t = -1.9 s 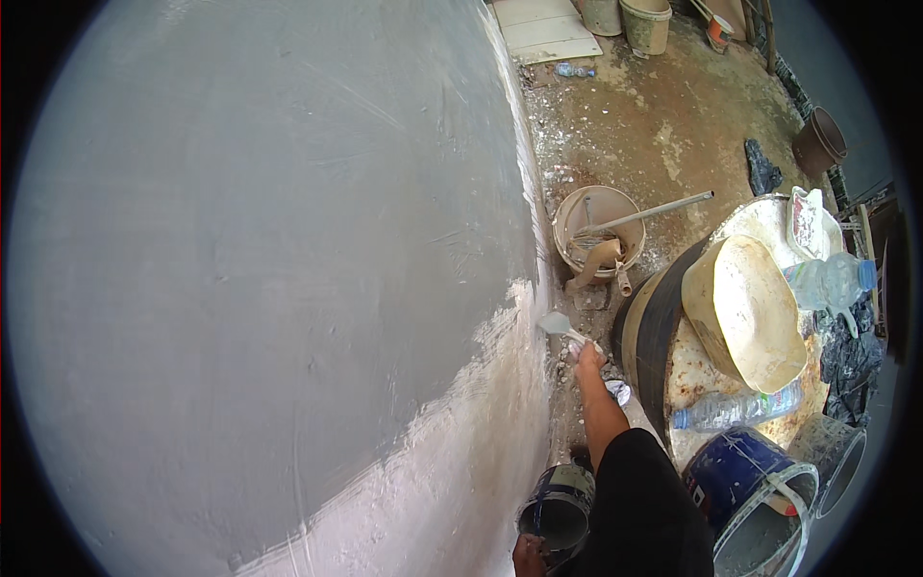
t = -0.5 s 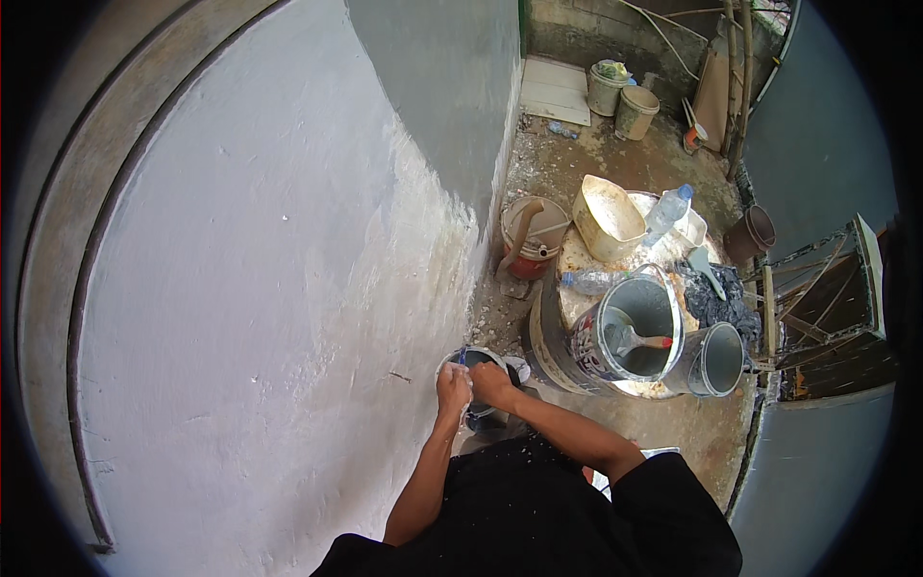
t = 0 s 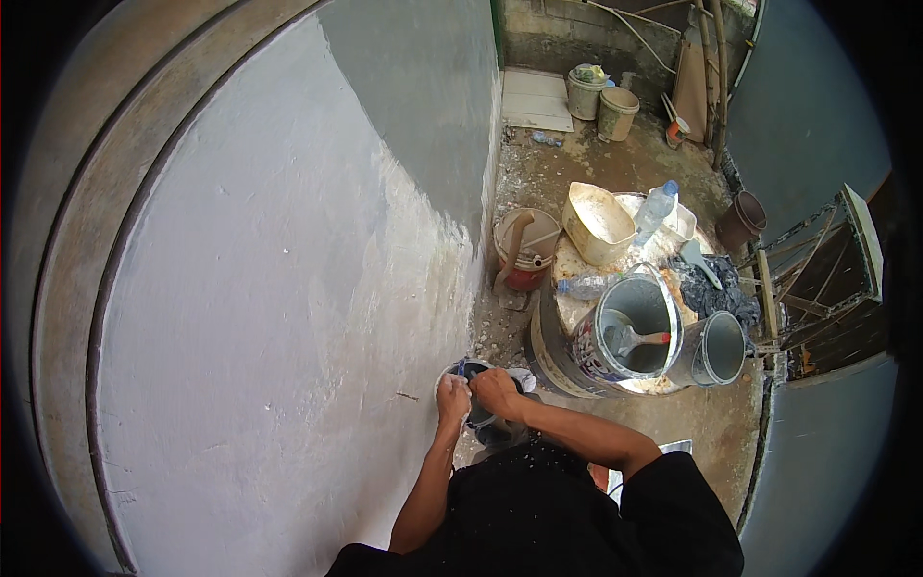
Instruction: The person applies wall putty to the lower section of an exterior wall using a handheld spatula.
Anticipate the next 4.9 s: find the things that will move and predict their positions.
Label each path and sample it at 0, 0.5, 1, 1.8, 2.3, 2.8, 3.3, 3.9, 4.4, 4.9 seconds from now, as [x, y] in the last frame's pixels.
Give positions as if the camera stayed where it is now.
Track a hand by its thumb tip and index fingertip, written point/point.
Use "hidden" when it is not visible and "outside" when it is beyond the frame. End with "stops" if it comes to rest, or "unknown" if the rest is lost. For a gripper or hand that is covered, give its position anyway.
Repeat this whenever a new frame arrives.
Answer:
paint-covered gray brush: hidden [481, 371] [488, 358] [487, 352] [496, 281] [487, 257] [492, 260] [489, 260] stops
small dark blue paint pail: [472, 391] [468, 372] [470, 356] [470, 347] [468, 355] [469, 390] [465, 400] [466, 393] [468, 398] [470, 402]
left hand: [458, 380]/[465, 383] [452, 361]/[459, 364] [451, 349]/[456, 352] [451, 342]/[457, 346] [448, 354]/[455, 357] [452, 409]/[453, 412] [448, 417]/[449, 424] [450, 412]/[450, 417] unknown
right hand: [478, 392]/[477, 390] [496, 370]/[496, 368] [505, 365]/[507, 361] [502, 358]/[511, 370] [507, 291]/[512, 300] [492, 260]/[495, 261] [497, 263]/[501, 264] [499, 259]/[503, 261] [495, 263]/[495, 263] [491, 265]/[493, 266]

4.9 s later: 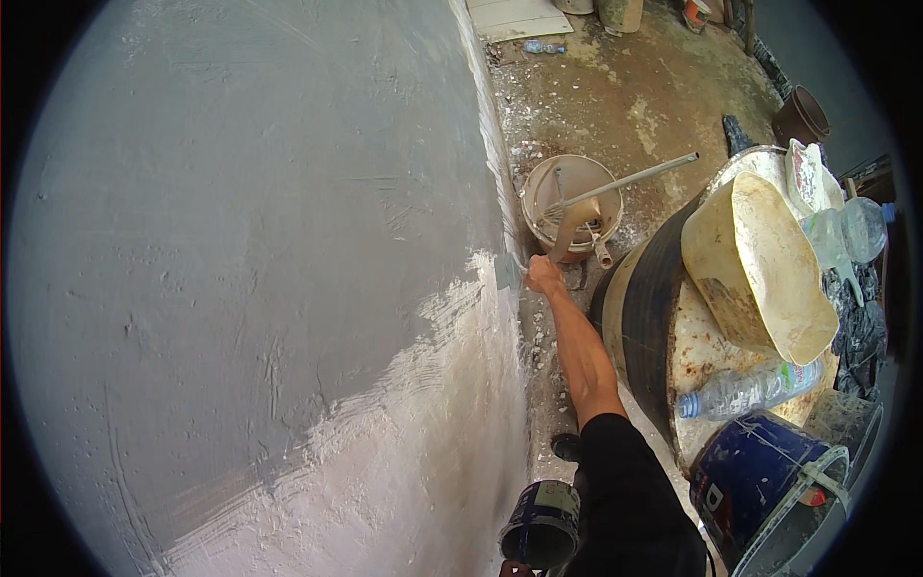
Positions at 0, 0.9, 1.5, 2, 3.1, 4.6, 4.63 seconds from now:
paint-covered gray brush: [521, 270] [531, 266] [513, 277] [501, 277] [500, 267] [528, 271] [526, 272]
small dark blue paint pail: [542, 527] [547, 539] stops
right hand: [533, 272]/[536, 270] [542, 267]/[548, 266] [532, 281]/[549, 276] [514, 286]/[530, 278] [507, 277]/[511, 277] [536, 277]/[546, 274] [533, 278]/[543, 274]

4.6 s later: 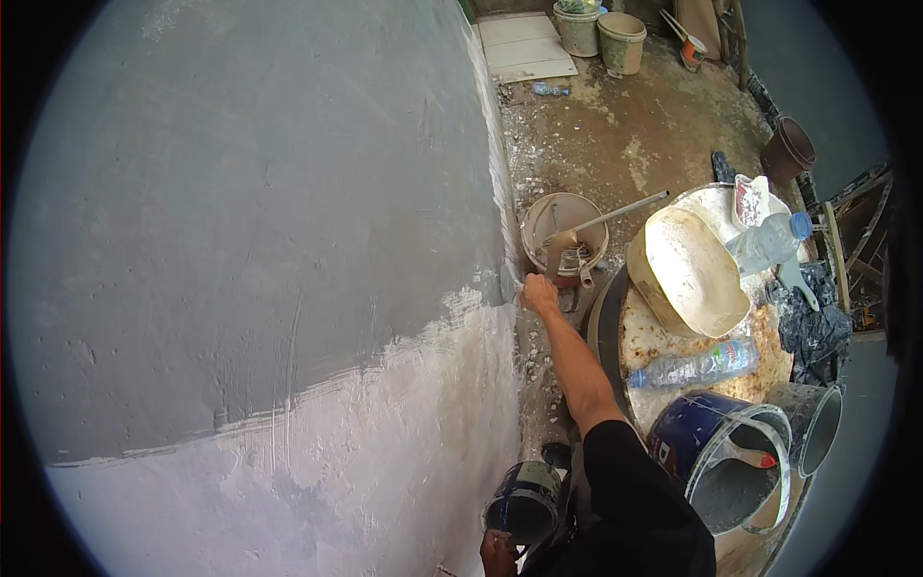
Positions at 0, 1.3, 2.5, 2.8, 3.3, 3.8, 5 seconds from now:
paint-covered gray brush: [516, 284] [503, 258] [504, 262] [506, 266] [487, 264] [481, 273] [491, 276]
right hand: [522, 289]/[530, 287] [514, 255]/[518, 256] [514, 265]/[520, 262] [518, 265]/[527, 263] [508, 272]/[519, 267] [495, 281]/[510, 277] [506, 281]/[510, 277]

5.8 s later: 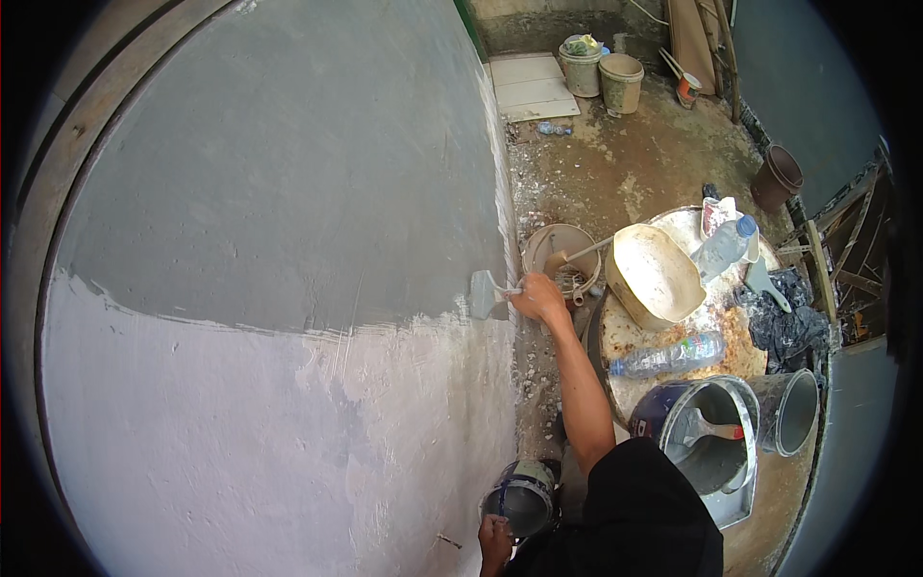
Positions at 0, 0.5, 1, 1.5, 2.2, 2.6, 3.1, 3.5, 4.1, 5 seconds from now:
paint-covered gray brush: [496, 293] [481, 307] [544, 467] [543, 502] hidden hidden [533, 472] [538, 471] [543, 466] [542, 462]
small dark blue paint pail: [521, 499] [523, 508] [526, 506] [514, 508] [533, 492] [546, 482] [531, 474] [527, 468] [520, 465] [516, 465]
left hand: [502, 519]/[505, 522] [506, 519]/[509, 522] [498, 502]/[505, 505] [492, 497]/[499, 499] [499, 487]/[508, 489] [515, 473]/[523, 475] [500, 465]/[510, 466] [492, 459]/[500, 461] [485, 456]/[495, 458] [482, 460]/[492, 460]
right hand: [515, 297]/[527, 295] [491, 316]/[505, 313] [565, 475]/[582, 470] [561, 504]/[572, 490] [527, 483]/[530, 479] [528, 471]/[533, 465] [553, 477]/[552, 472] [562, 471]/[564, 462] [559, 469]/[571, 459] [561, 471]/[571, 459]

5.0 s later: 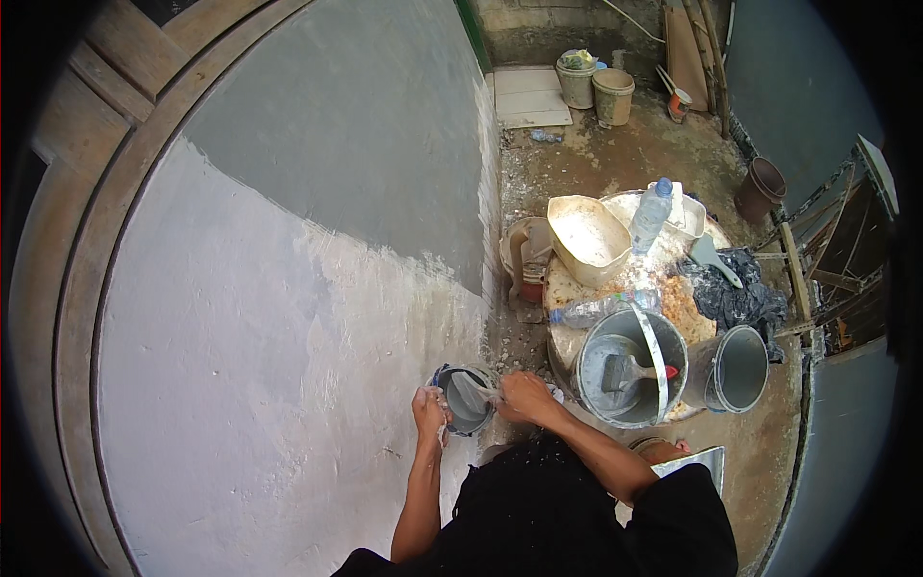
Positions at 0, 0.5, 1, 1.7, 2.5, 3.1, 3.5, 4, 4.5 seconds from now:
paint-covered gray brush: [482, 392] [488, 382] [460, 304] [467, 249] [435, 261] [463, 272] [422, 239] [463, 238] [454, 271]
small dark blue paint pail: [461, 398] [462, 397] [458, 407] [463, 428] [474, 424] [472, 431] [469, 424] [477, 410] [472, 435]
left hand: [431, 390]/[440, 391] [431, 389]/[439, 391] [430, 402]/[439, 404] [439, 428]/[445, 430] [451, 427]/[455, 431] [449, 438]/[453, 440] [448, 424]/[453, 428] [450, 420]/[456, 423] [449, 436]/[454, 439]
right hand: [498, 401]/[510, 393] [502, 392]/[519, 386] [474, 314]/[486, 314] [476, 255]/[485, 252] [445, 262]/[458, 262] [474, 278]/[481, 274] [437, 245]/[447, 246] [475, 245]/[486, 244] [468, 275]/[471, 271]

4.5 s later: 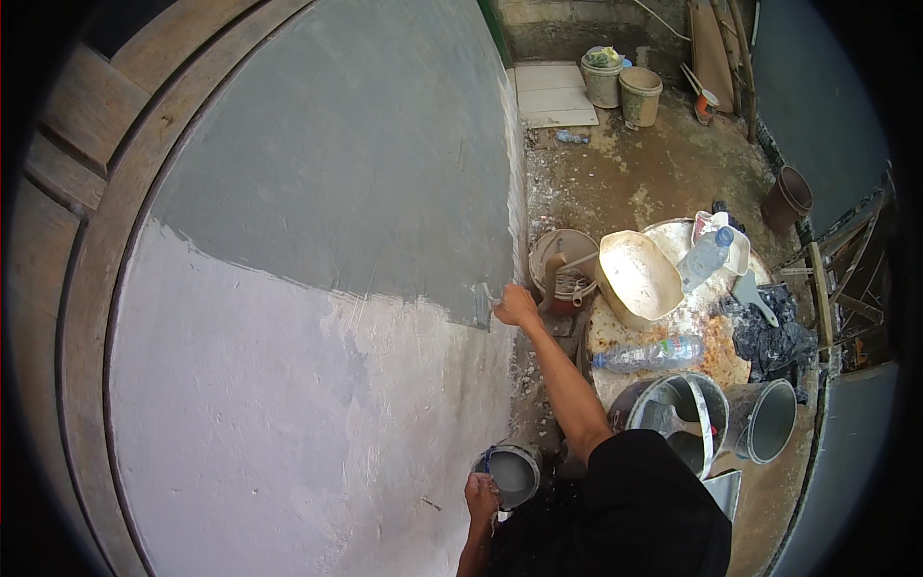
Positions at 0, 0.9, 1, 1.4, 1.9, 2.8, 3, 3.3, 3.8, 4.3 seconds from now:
paint-covered gray brush: [490, 301] [466, 300] [457, 307] [523, 458] [514, 466] [501, 478] [504, 480] [504, 479] [514, 437] [488, 294]
small dark blue paint pail: [508, 475] [500, 476] [498, 475] [490, 474] [511, 486] [494, 483] [491, 482] [488, 477] [488, 470] [502, 483]
left hand: [485, 475]/[490, 478] [475, 476]/[481, 478] [472, 474]/[479, 477] [467, 469]/[474, 471] [489, 474]/[496, 479] [473, 473]/[480, 476] [470, 470]/[476, 473] [463, 464]/[470, 470] [462, 463]/[470, 466] [472, 486]/[478, 489]
right hand: [506, 307]/[508, 302] [484, 314]/[494, 309] [478, 324]/[491, 322] [541, 459]/[560, 454] [508, 477]/[513, 470] [517, 484]/[520, 477] [520, 485]/[525, 476] [519, 483]/[531, 474] [537, 444]/[552, 439] [494, 297]/[498, 290]

